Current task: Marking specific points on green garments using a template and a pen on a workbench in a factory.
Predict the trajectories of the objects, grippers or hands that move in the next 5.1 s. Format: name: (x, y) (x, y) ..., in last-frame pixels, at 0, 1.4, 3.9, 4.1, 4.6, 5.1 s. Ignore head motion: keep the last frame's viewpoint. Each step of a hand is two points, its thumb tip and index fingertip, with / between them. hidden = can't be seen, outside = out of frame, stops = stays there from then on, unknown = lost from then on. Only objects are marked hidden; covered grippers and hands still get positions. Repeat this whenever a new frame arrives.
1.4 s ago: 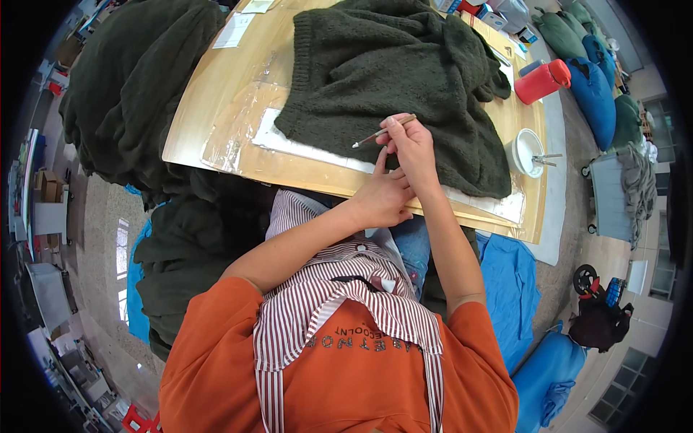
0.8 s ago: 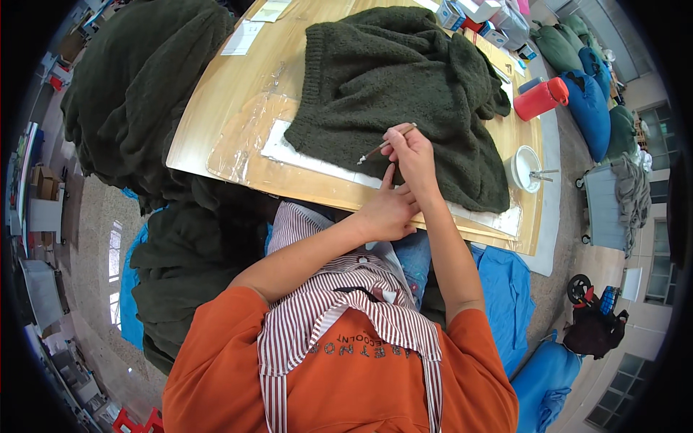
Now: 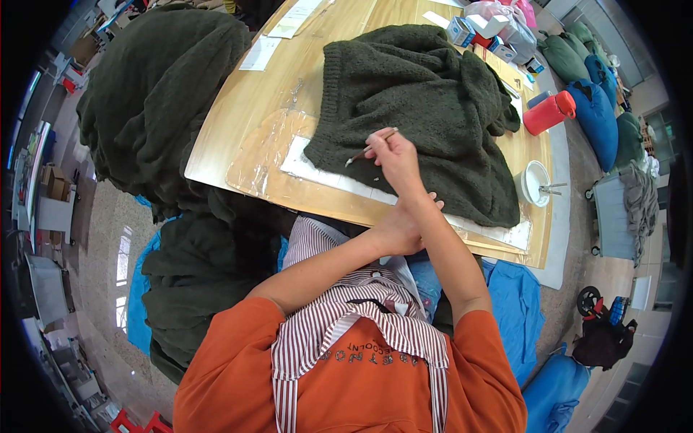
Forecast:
thin marking pen: (371, 147) (544, 205) stops
dark green knit sweater: (416, 117) (432, 132) hidden hidden hidden hidden
dark green knit sweater: hidden hidden hidden hidden (493, 332) (435, 278)
left hand: (432, 237)/(441, 213) (401, 75)/(401, 57) (501, 426)/(548, 392) (451, 301)/(464, 277) (436, 281)/(449, 268) (435, 281)/(456, 248)
right hand: (375, 135)/(370, 140) (514, 223)/(520, 218) (536, 316)/(564, 307) (435, 310)/(459, 314) (504, 325)/(502, 311) (431, 313)/(472, 303)

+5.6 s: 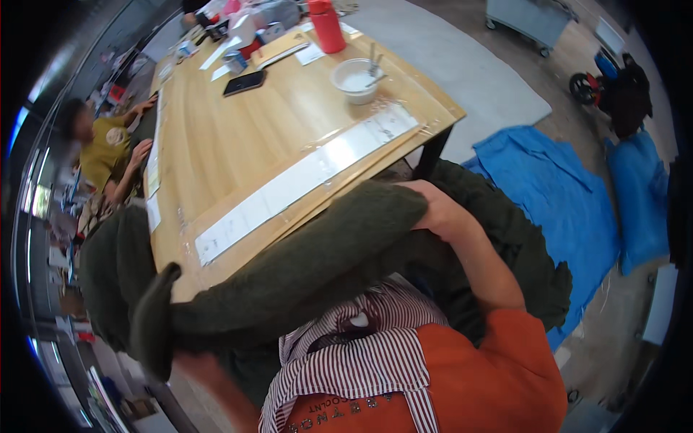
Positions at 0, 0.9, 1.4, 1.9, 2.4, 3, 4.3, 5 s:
dark green knit sweater: (298, 271) (254, 286) (334, 267) (305, 281) (305, 249) (330, 251) (335, 236) (323, 240)
left hand: (188, 315)/(152, 302) (177, 308)/(166, 275) (283, 310)/(255, 273) (255, 322)/(246, 291) (169, 281)/(179, 270) (226, 264)/(231, 260) (275, 236)/(270, 225) (299, 224)/(281, 205)
right hand: (391, 222)/(371, 204) (388, 247)/(379, 229) (336, 253)/(320, 228) (289, 290)/(282, 284) (386, 188)/(377, 184) (343, 143)/(354, 146) (401, 86)/(410, 79) (378, 75)/(373, 84)

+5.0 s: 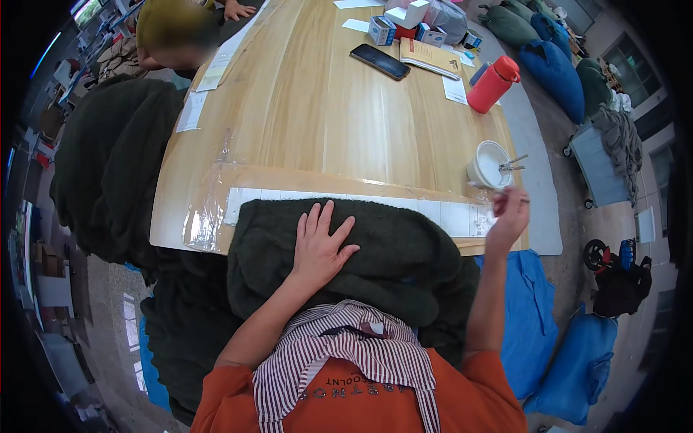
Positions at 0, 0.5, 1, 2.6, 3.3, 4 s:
thin marking pen: (506, 197) (372, 204) (338, 195) (374, 195) (299, 188) (520, 179)
left hand: (356, 247)/(351, 218) (355, 247)/(350, 221) (354, 247)/(351, 220) (352, 246)/(351, 222) (355, 247)/(349, 224) (221, 273)/(214, 262)
right hand: (517, 189)/(506, 190) (374, 194)/(370, 201) (340, 184)/(338, 192) (381, 181)/(375, 190) (302, 176)/(301, 184) (525, 176)/(519, 181)

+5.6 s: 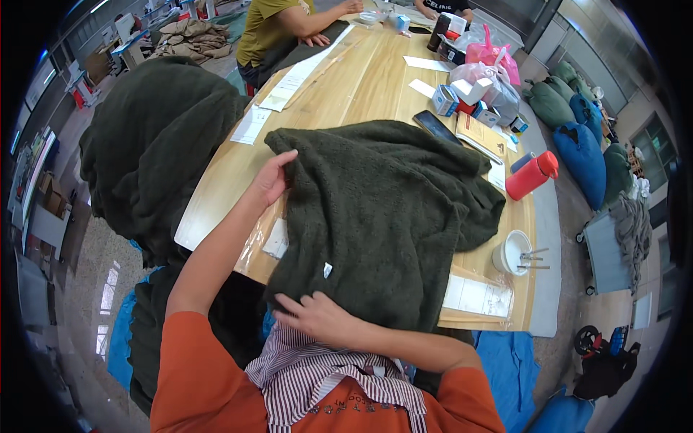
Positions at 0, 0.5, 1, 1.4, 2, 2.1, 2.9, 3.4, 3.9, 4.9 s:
thin marking pen: (533, 267) (533, 267) (533, 267) (533, 267) (533, 267) (533, 267) (533, 267) (533, 267) (525, 267) (419, 267)
dark green knit sweater: (379, 216) (382, 214) (387, 196) (379, 179) (387, 179) (386, 176) (383, 192) stops
left hand: (295, 150)/(304, 152) (320, 188)/(318, 179) (301, 164)/(302, 168) (297, 197)/(296, 191) (295, 203)/(296, 190) (297, 206)/(297, 192) (290, 232)/(288, 212) (360, 274)/(377, 266) (376, 277)/(374, 265) (405, 324)/(419, 291)
right hand: (303, 323)/(290, 314) (302, 303)/(295, 296) (414, 254)/(430, 229) (473, 226)/(469, 207) (400, 233)/(400, 217) (407, 228)/(406, 217) (394, 271)/(394, 258) (496, 284)/(502, 281) (530, 257)/(523, 262) (433, 254)/(424, 260)

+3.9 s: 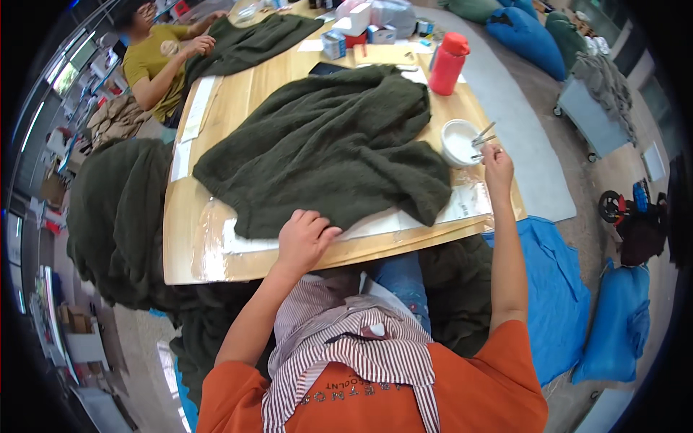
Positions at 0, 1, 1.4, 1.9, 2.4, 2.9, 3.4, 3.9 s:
thin marking pen: (486, 154) (351, 202) (342, 201) (304, 204) (276, 209) (272, 203) (482, 144) (477, 157)
dark green knit sweater: (325, 152) (325, 152) (325, 152) (325, 152) (325, 152) (325, 152) (331, 155) (293, 139)
left hand: (329, 231)/(323, 220) (384, 262)/(378, 226) (374, 251)/(378, 225) (375, 255)/(380, 231) (379, 250)/(381, 223) (380, 251)/(380, 223) (283, 142)/(260, 109) (193, 153)/(197, 136)
right hand: (487, 142)/(484, 151) (365, 183)/(361, 194) (352, 184)/(351, 194) (309, 190)/(312, 200) (281, 197)/(282, 205) (283, 192)/(284, 197) (483, 142)/(489, 140) (431, 223)/(438, 207)

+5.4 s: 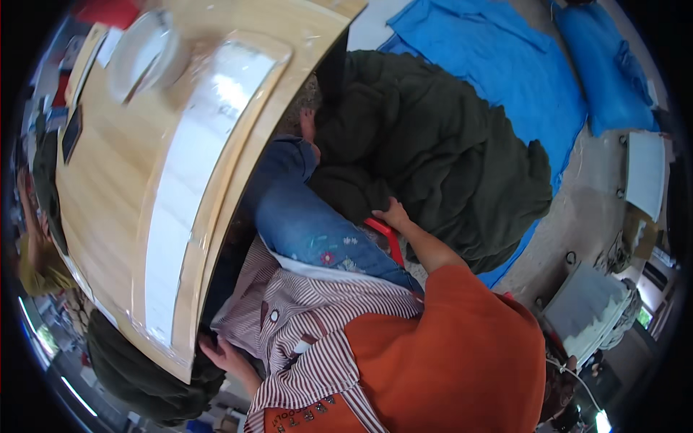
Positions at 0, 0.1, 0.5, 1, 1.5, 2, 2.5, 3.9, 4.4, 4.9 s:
thin marking pen: (142, 78) (142, 78) (142, 78) (142, 78) (142, 78) (142, 78) (142, 78) (187, 2) outside (159, 241)
dark green knit sweater: (349, 191) (349, 191) (338, 197) (321, 287) (216, 387) (214, 411) (219, 317) (228, 260) stops
left hand: (221, 338)/(203, 335) (226, 328)/(207, 322) (248, 312)/(238, 300) (233, 319)/(214, 286) (195, 397)/(187, 379) outside/(217, 414) (187, 355)/(177, 340) (207, 284)/(185, 282) (222, 278)/(187, 271) (226, 274)/(193, 269)
right hand: (374, 214)/(392, 195) (369, 213)/(388, 189) (345, 208)/(351, 198) (258, 399)/(225, 379) (162, 319)/(160, 316) (244, 402)/(214, 391) (162, 130)/(163, 115) (167, 27)/(177, 21) outside (143, 240)/(154, 240)

